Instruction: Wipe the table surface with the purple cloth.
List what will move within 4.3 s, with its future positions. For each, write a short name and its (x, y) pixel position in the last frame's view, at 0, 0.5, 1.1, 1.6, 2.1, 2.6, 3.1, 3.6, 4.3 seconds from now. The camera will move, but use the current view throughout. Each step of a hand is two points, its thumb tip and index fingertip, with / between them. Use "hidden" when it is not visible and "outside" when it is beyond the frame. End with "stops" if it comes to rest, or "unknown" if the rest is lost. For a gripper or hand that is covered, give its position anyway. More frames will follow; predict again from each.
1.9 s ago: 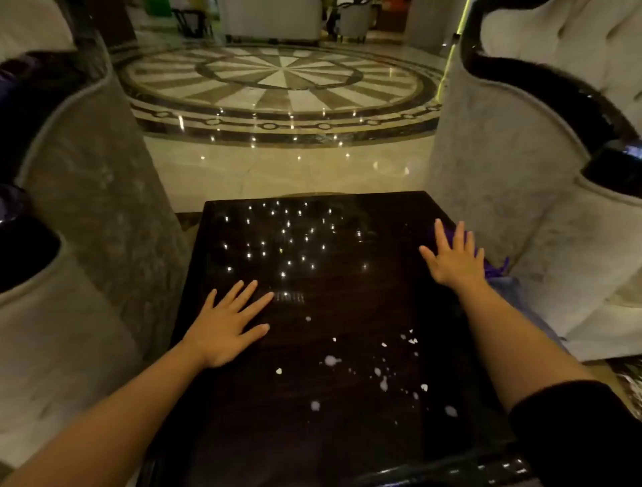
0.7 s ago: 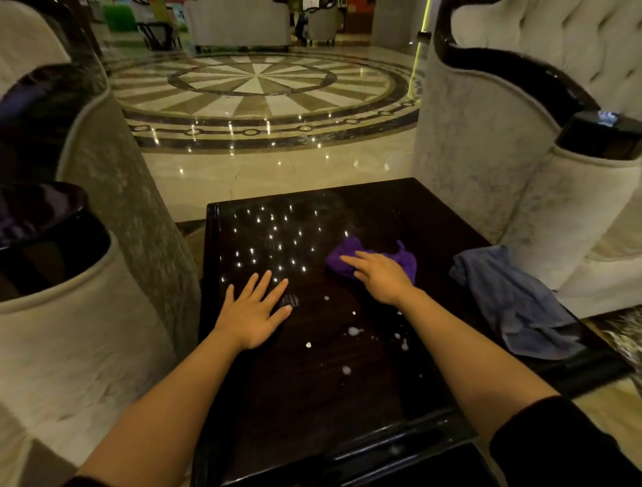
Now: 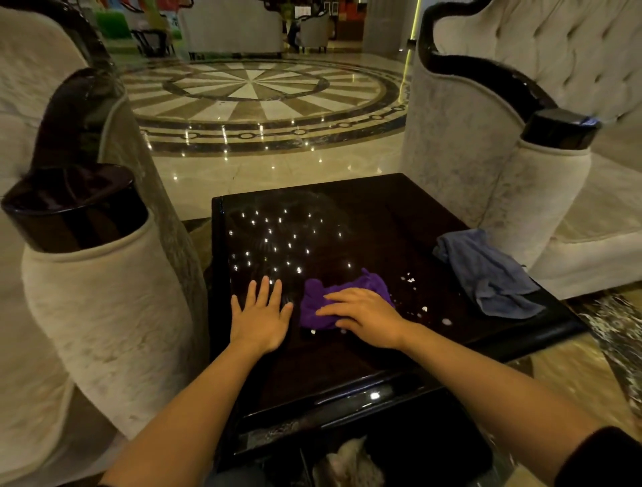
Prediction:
purple cloth: (343, 300) (375, 364) (412, 246) (426, 270) (401, 284) (383, 351) (425, 352) (410, 376) (416, 394)
left hand: (288, 300)/(274, 277) (288, 300)/(275, 277) (286, 298)/(274, 275) (297, 310)/(285, 284) (286, 299)/(273, 276) (287, 299)/(275, 277) (287, 299)/(276, 276) (288, 299)/(277, 276) (394, 468)/(407, 428)
right hand: (333, 319)/(315, 306) (372, 380)/(350, 374) (424, 254)/(408, 237) (422, 268)/(418, 255) (395, 289)/(387, 276) (374, 364)/(367, 343) (423, 360)/(414, 336) (405, 374)/(399, 354) (415, 386)/(409, 358)

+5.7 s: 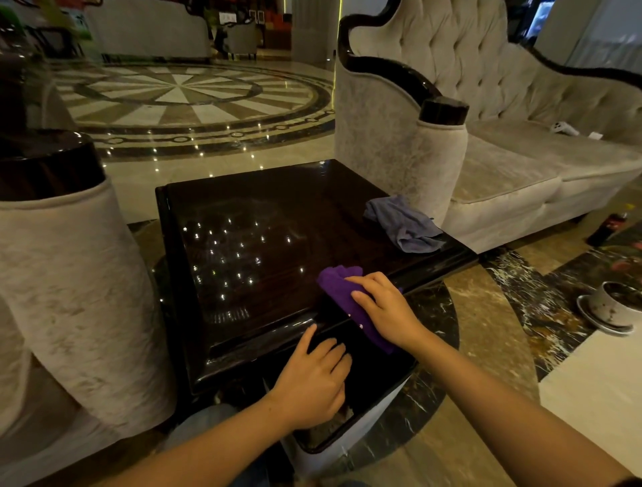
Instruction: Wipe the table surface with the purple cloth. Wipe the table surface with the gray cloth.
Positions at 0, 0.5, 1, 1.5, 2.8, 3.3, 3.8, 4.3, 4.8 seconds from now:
purple cloth: (353, 299) (356, 299) (359, 291) (350, 224) (359, 183) stops
gray cloth: (404, 224) (404, 224) (404, 224) (404, 224) (404, 224) (404, 217) (396, 218) (360, 238) (329, 299)
left hand: (338, 398)/(340, 367) (343, 398)/(341, 358) (338, 394)/(337, 377) (313, 272)/(310, 240) (286, 239)/(277, 221) (283, 240)/(275, 223) (280, 236)/(274, 220) (234, 255)/(223, 234) (233, 266)/(219, 250)
right hand: (351, 289)/(342, 273) (354, 287)/(345, 271) (357, 279)/(348, 264) (350, 212)/(344, 201) (369, 187)/(372, 174) (377, 219)/(381, 203) (370, 220)/(367, 209) (331, 248)/(319, 233) (310, 319)/(290, 312)

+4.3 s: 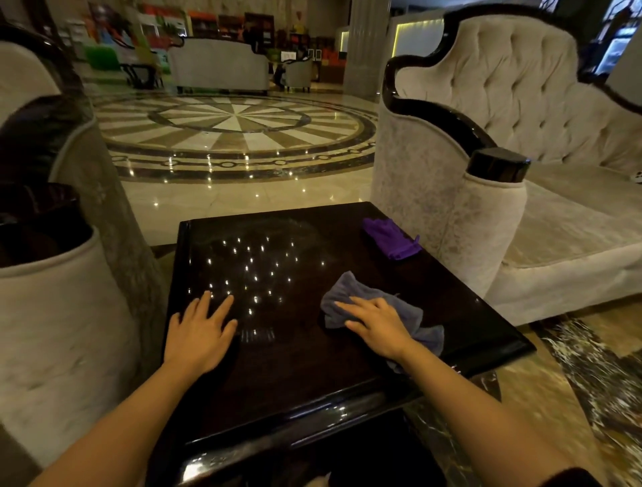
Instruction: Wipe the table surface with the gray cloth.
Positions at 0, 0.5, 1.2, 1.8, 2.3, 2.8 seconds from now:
gray cloth: (379, 317) (324, 412) (373, 268) (361, 271) (299, 328) (327, 423)
left hand: (235, 316)/(228, 289) (230, 330)/(221, 307) stops
right hand: (346, 318)/(335, 297) (304, 422)/(281, 407) (357, 249)/(359, 235) (339, 267)/(340, 253) (280, 347)/(265, 325) (321, 408)/(295, 405)

